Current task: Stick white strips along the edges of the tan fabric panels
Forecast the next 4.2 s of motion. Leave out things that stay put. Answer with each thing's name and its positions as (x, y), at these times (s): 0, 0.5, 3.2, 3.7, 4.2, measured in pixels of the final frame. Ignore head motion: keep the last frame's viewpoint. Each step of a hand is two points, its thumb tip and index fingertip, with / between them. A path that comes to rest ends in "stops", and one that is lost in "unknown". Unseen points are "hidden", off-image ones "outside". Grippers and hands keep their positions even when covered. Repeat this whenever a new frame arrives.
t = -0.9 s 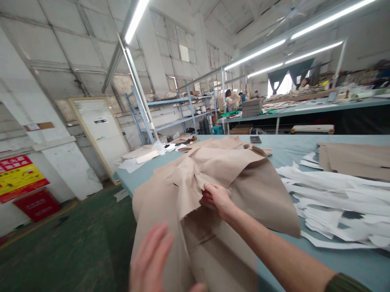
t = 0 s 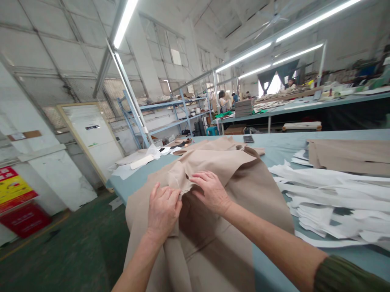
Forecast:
tan fabric panel with slot: (174, 195) (174, 194) (167, 185) (195, 204) (205, 203)
right hand: (195, 191)/(190, 183) (192, 183)/(190, 185) (222, 135)/(222, 136) (254, 153)/(248, 152) unknown

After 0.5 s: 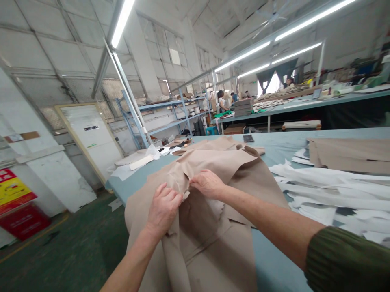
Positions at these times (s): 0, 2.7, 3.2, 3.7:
tan fabric panel with slot: (174, 195) (167, 186) (195, 205) (205, 205)
right hand: (192, 184)/(190, 186) (222, 135)/(222, 135) (255, 152)/(249, 152) unknown

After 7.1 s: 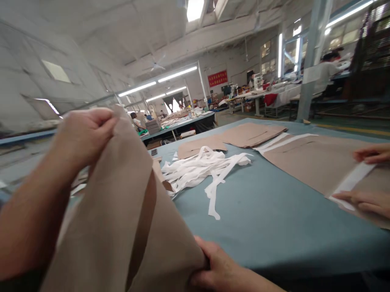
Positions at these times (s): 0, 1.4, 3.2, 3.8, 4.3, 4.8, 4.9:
tan fabric panel with slot: (125, 219) (183, 245) (237, 253) (225, 243) stops
right hand: outside/(179, 245) (247, 273)/(242, 228) (308, 230)/(306, 224) (257, 233)/(262, 230) (203, 230)/(197, 217) (201, 228)/(199, 232) (202, 228)/(200, 233)

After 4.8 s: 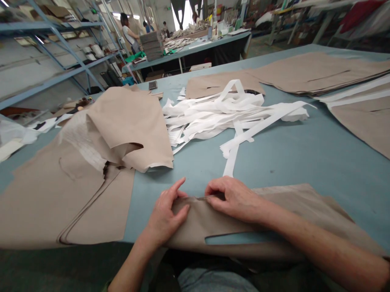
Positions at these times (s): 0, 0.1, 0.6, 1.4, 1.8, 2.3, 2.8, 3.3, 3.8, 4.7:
tan fabric panel with slot: (244, 225) (244, 226) (243, 222) (258, 225) (248, 225) (245, 229) (241, 232) (242, 221) (251, 222) (256, 221)
left hand: (185, 205)/(184, 180) (183, 203)/(184, 181) (181, 202)/(186, 188) (191, 207)/(196, 202) (205, 223)/(206, 208) (204, 223)/(203, 204) (204, 223)/(203, 203) (203, 222)/(202, 205) (205, 220)/(199, 197) (205, 217)/(202, 203)
right hand: (212, 199)/(209, 202) (213, 199)/(210, 203) (215, 194)/(211, 196) (310, 226)/(303, 200) (287, 210)/(272, 191) (204, 193)/(204, 197) (205, 192)/(205, 197) (222, 179)/(217, 184) (313, 225)/(303, 215) (350, 228)/(345, 220)

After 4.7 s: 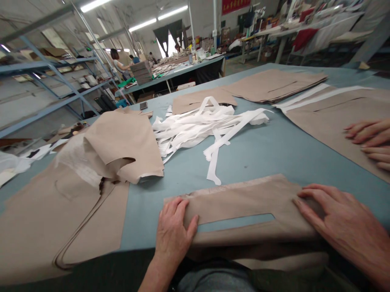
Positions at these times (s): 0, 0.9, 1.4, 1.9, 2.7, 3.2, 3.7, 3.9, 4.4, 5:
tan fabric panel with slot: (235, 209) (221, 211) (225, 209) (239, 215) (231, 219) (245, 223) (301, 245) hidden (275, 205) (251, 182)
left hand: (193, 214)/(189, 202) (192, 214)/(190, 204) (192, 215)/(188, 202) (179, 209)/(177, 195) (160, 231)/(151, 217) (163, 227)/(157, 214) (151, 214)/(140, 198) (143, 182)/(132, 165) (175, 189)/(170, 176) (172, 189)/(172, 177)
right hand: (300, 201)/(301, 197) (190, 192)/(191, 196) (199, 182)/(193, 183) (218, 153)/(209, 156) (307, 202)/(312, 192) (311, 205)/(302, 197) (347, 197)/(329, 180) (385, 164)/(365, 140) (303, 175)/(289, 163) (254, 137)/(246, 133)

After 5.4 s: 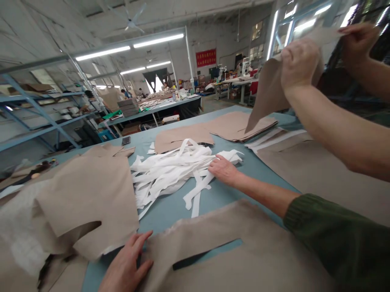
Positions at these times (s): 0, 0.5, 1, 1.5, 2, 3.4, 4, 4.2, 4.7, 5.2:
tan fabric panel with slot: (219, 255) (219, 258) outside stops
white fabric strip: (208, 177) (207, 176) (228, 113) (214, 179) (184, 200) (203, 197) (192, 213) (193, 212) (191, 213) (187, 216)
left hand: (147, 258)/(153, 234) (143, 251)/(153, 225) (169, 220)/(171, 196) (230, 233)/(219, 192) (158, 209)/(167, 197) (167, 223)/(170, 218) (199, 240)/(199, 247) (198, 249)/(199, 247) (199, 254)/(195, 236) (198, 249)/(193, 239)
right hand: (210, 172)/(212, 173) (213, 172)/(212, 175) (221, 120)/(220, 121) (203, 158)/(203, 158) (200, 204)/(202, 205) (204, 199)/(193, 192) (192, 219)/(189, 211) (193, 219)/(190, 209) (191, 225)/(188, 205) (185, 228)/(185, 208)

